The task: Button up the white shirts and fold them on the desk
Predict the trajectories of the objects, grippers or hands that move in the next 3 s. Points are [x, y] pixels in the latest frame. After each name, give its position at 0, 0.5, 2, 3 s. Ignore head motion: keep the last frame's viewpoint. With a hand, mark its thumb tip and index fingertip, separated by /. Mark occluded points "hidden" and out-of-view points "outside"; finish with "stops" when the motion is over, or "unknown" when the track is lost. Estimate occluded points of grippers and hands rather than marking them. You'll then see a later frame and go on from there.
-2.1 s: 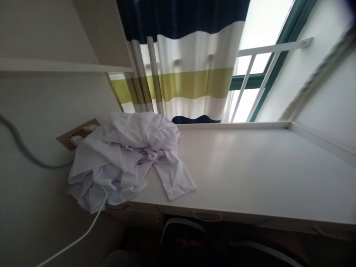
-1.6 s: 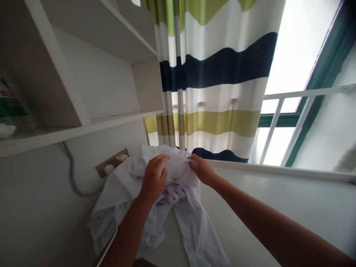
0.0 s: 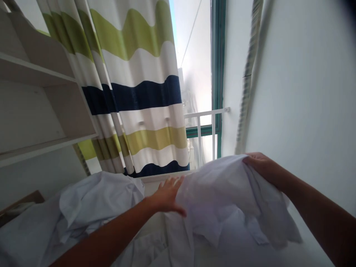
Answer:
white long-sleeved shirt: [225, 197] [199, 215] [214, 257] [129, 241]
left hand: [183, 217]/[183, 176] [117, 225]/[124, 215] [173, 222]/[170, 217] [80, 135]/[85, 135]
right hand: [242, 163]/[241, 172] [212, 225]/[202, 209] [194, 243]/[185, 237] [129, 203]/[129, 188]

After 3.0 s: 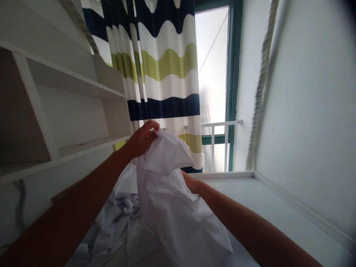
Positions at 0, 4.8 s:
white long-sleeved shirt: [175, 200] [204, 212]
left hand: [158, 132]/[158, 133] [191, 211]/[185, 217]
right hand: [170, 181]/[166, 173] [239, 194]/[246, 195]

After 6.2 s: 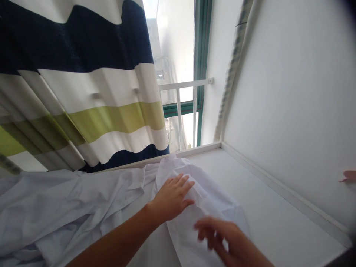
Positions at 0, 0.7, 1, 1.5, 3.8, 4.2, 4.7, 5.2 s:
white long-sleeved shirt: [170, 226] [173, 230] [168, 230] [161, 231] [165, 212] [164, 211] [165, 210] [152, 216]
left hand: [191, 198]/[194, 182] [169, 211]/[172, 186] [167, 212]/[171, 185] [167, 213]/[171, 188] [180, 150]/[174, 156] [176, 155]/[171, 155] [180, 150]/[178, 150] [134, 171]/[137, 172]

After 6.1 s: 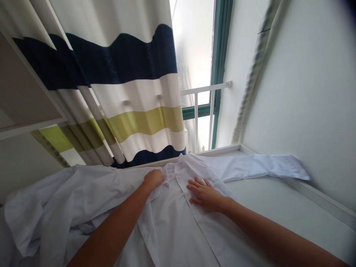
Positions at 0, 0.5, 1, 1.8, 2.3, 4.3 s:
white long-sleeved shirt: [178, 219] [180, 216] [181, 212] [182, 243] stops
left hand: [167, 178]/[162, 177] [165, 165]/[162, 168] [170, 152]/[172, 154] outside unknown

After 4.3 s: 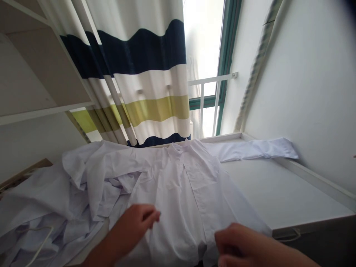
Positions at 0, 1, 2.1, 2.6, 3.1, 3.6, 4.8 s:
white long-sleeved shirt: [181, 200] [182, 184] [185, 186] stops
left hand: [161, 213]/[158, 224] [174, 147]/[176, 146] [176, 146]/[176, 147] [180, 147]/[181, 150] stops
right hand: [211, 240]/[222, 245] [185, 153]/[182, 153] [184, 146]/[184, 148] [182, 147]/[182, 148] stops

